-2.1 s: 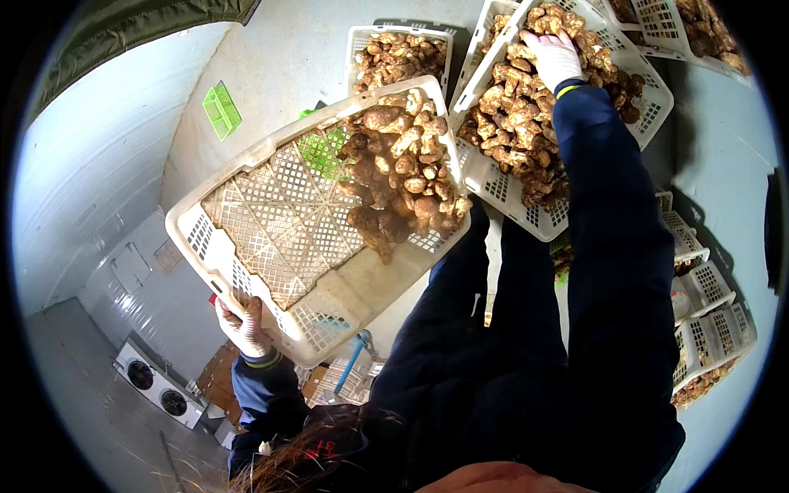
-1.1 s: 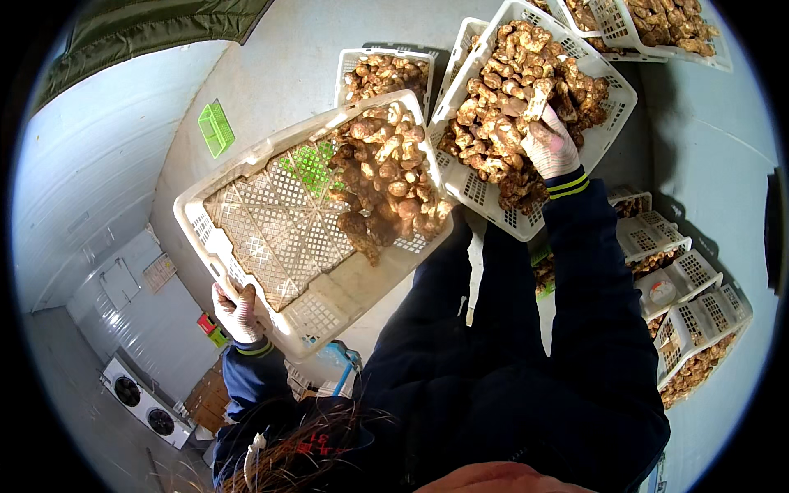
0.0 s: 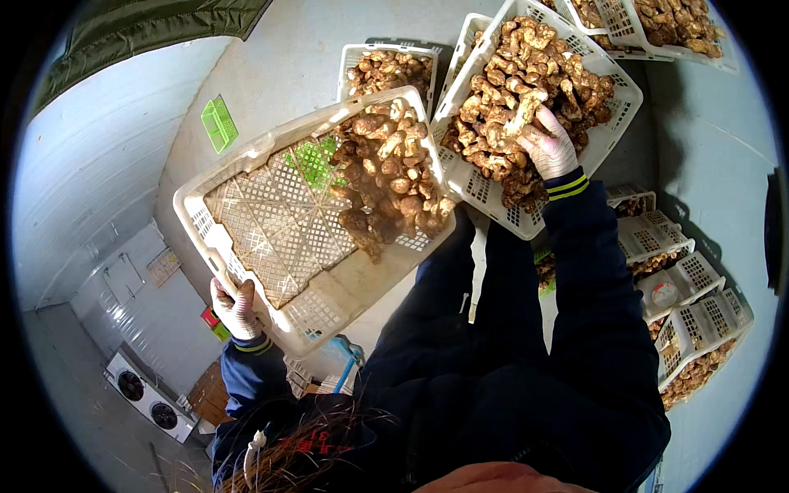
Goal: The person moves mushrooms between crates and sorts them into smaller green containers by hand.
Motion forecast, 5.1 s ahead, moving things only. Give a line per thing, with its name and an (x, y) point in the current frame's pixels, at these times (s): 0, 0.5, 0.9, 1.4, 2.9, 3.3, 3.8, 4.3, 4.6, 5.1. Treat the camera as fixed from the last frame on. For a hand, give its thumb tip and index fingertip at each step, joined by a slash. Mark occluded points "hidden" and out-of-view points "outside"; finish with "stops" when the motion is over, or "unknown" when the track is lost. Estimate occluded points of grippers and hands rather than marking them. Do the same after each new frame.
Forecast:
long pale mushroom: (524, 113) (541, 116) hidden hidden hidden hidden hidden hidden hidden hidden
small dark mushroom: hidden hidden (505, 157) (505, 169) (562, 288) hidden hidden hidden hidden hidden
thick pale-stemmed mushroom: hidden hidden hidden hidden hidden hidden hidden hidden (511, 134) (525, 148)
left hand: (247, 282)/(233, 281) (247, 282)/(231, 286) (247, 281)/(232, 283) (245, 282)/(229, 275) (238, 276)/(225, 269) (236, 277)/(223, 267) (242, 280)/(227, 277) stops
right hand: (525, 129)/(523, 97) (538, 129)/(540, 112) (506, 168)/(499, 157) (508, 176)/(503, 158) (557, 289)/(568, 284) (533, 197)/(531, 182) (512, 131)/(520, 102) (510, 151)/(509, 136) (511, 148)/(520, 117) (516, 161)/(532, 139)

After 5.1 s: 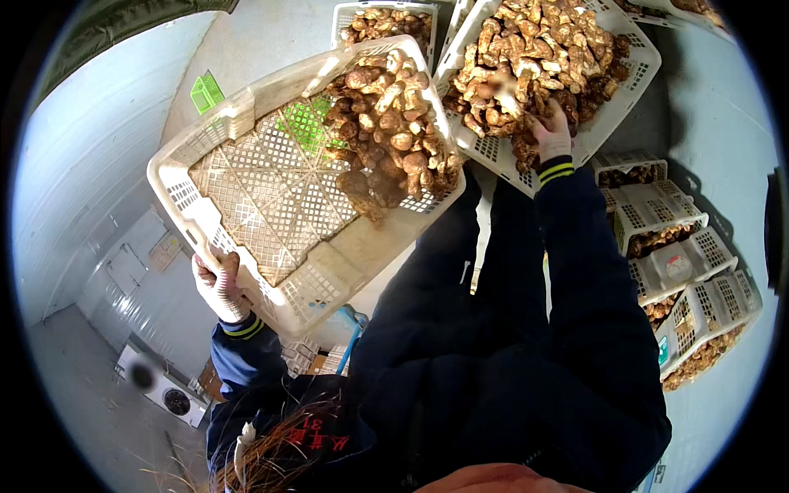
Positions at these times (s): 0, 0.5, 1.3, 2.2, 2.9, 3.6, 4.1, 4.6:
large white plastic crate: (306, 181) (307, 183) (309, 184) (301, 187) (291, 193) (301, 189) (303, 190) (305, 159)
thick pale-stemmed mushroom: (539, 105) (517, 115) (523, 100) hidden hidden hidden hidden hidden
curved tan mushroom: hidden hidden hidden (506, 117) (415, 103) hidden hidden hidden
left hand: (232, 254)/(215, 251) (231, 254)/(216, 251) (235, 249)/(219, 255) (235, 254)/(218, 254) (236, 255)/(221, 254) (235, 251)/(219, 243) (235, 250)/(220, 253) (247, 296)/(215, 288)
right hand: (530, 118)/(546, 96) (535, 125)/(502, 108) (534, 96)/(526, 82) (507, 124)/(507, 105) (435, 118)/(424, 90) (520, 106)/(511, 92) (486, 182)/(471, 192) (440, 185)/(434, 185)

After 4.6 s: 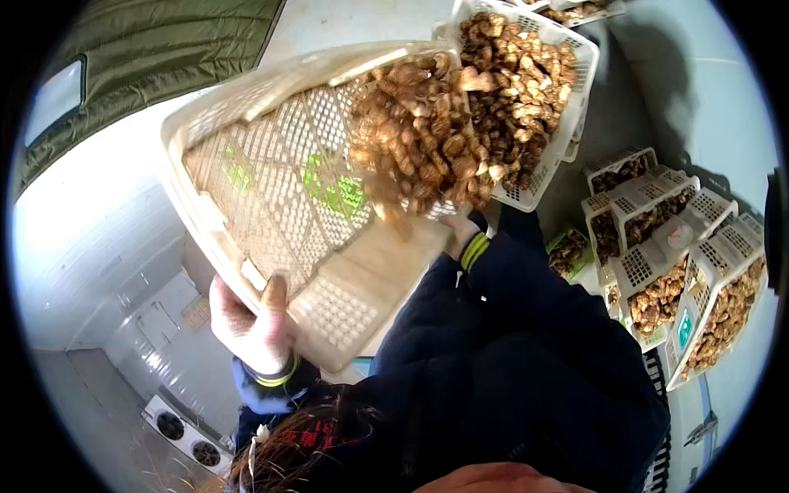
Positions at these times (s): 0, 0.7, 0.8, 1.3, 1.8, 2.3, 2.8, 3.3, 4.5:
large white plastic crate: (320, 191) (336, 175) (324, 185) (324, 211) stops
large brown-capped mushroom: hidden hidden (475, 85) (475, 85) (467, 73) (478, 90) (444, 118) hidden hidden
left hand: (276, 264)/(252, 262) (298, 227)/(276, 232) (262, 253)/(243, 239) (253, 270)/(243, 260) (258, 270)/(248, 263) (257, 268)/(245, 260) (256, 268)/(244, 260) (252, 269)/(241, 260) (252, 272)/(241, 265)
right hand: (441, 213)/(436, 214) (436, 200)/(431, 202) (430, 205)/(425, 205) (457, 187)/(463, 185) (480, 88)/(474, 67) (488, 97)/(478, 76) (456, 113)/(465, 93) (506, 119)/(504, 100) (507, 104)/(503, 80)

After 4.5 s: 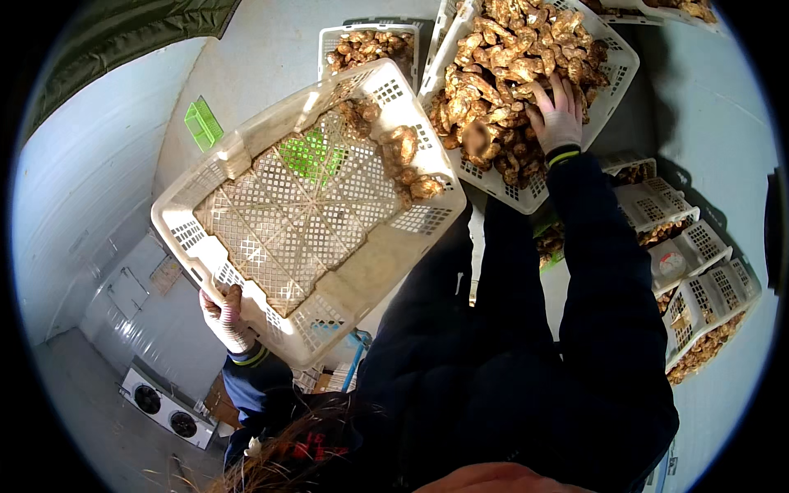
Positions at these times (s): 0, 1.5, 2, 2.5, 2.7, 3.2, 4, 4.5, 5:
long brown mushroom: hidden (484, 100) (500, 115) (503, 118) (492, 117) hidden hidden hidden hidden
right hand: (532, 109)/(534, 83) (483, 116)/(485, 99) (514, 117)/(489, 111) (512, 112)/(496, 102) (490, 107)/(492, 95) (455, 86)/(464, 63) (507, 88)/(511, 84) (529, 123)/(542, 94) (523, 116)/(526, 88)

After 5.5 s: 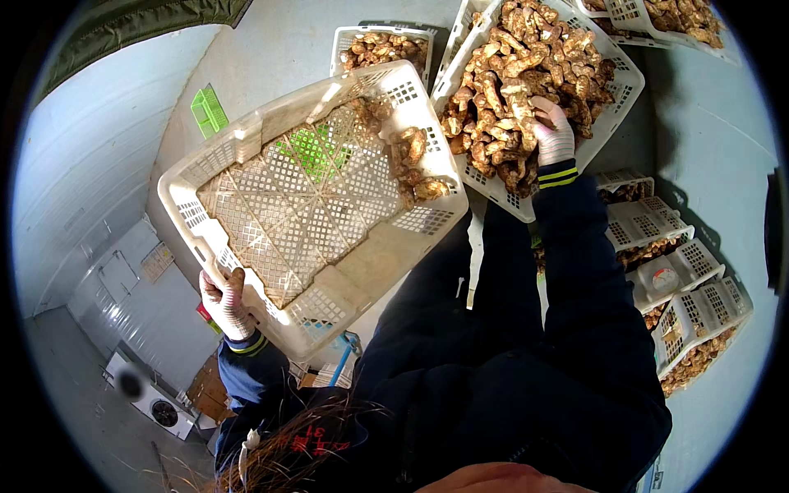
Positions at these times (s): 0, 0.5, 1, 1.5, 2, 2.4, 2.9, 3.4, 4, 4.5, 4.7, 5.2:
large white plastic crate: (311, 208) (311, 208) (311, 208) (306, 212) (307, 209) (318, 201) (315, 205) (292, 200) (293, 192) stops
left hand: (235, 271)/(222, 270) (234, 273)/(219, 258) (235, 272)/(221, 270) (239, 270)/(225, 273) (234, 274)/(219, 256) (233, 268)/(221, 257) (217, 270)/(208, 271) (203, 289)/(197, 281) (202, 283)/(196, 274) (204, 294)/(195, 277) (202, 294)/(194, 277) (202, 287)/(192, 275)
right hand: (527, 118)/(533, 99) (520, 118)/(526, 101) (518, 122)/(525, 107) (507, 126)/(510, 115) (460, 194)/(463, 185) (465, 186)/(461, 182) (457, 186)/(454, 182) (536, 87)/(552, 67) (550, 48)/(549, 30) (495, 62)/(494, 39) (478, 115)/(475, 91) (461, 116)/(468, 108)

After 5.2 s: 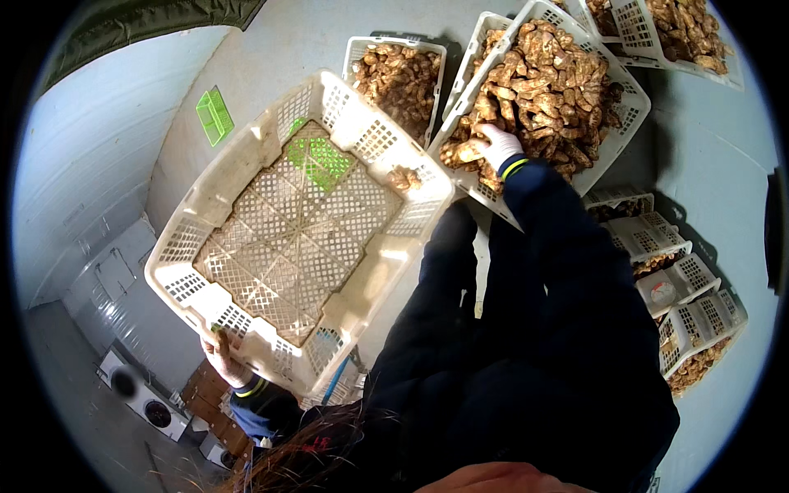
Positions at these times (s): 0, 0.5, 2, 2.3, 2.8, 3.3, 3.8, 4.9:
large white plastic crate: (300, 234) (296, 240) (295, 240) (296, 238) (299, 239) (293, 244) (293, 245) (290, 193)
dark-capped mushroom: hidden hidden hidden hidden (519, 89) (504, 108) (525, 121) hidden
left hand: (221, 332)/(210, 320) (221, 334)/(210, 319) (222, 331)/(208, 313) (221, 323)/(217, 323) (222, 334)/(210, 319) (224, 327)/(218, 324) (225, 325)/(218, 322) (216, 283)/(216, 271)
right hand: (471, 140)/(477, 130) (495, 148)/(501, 136) (510, 146)/(519, 120) (500, 126)/(501, 106) (494, 103)/(517, 92) (503, 113)/(504, 87) (524, 123)/(508, 95) (582, 155)/(593, 135)

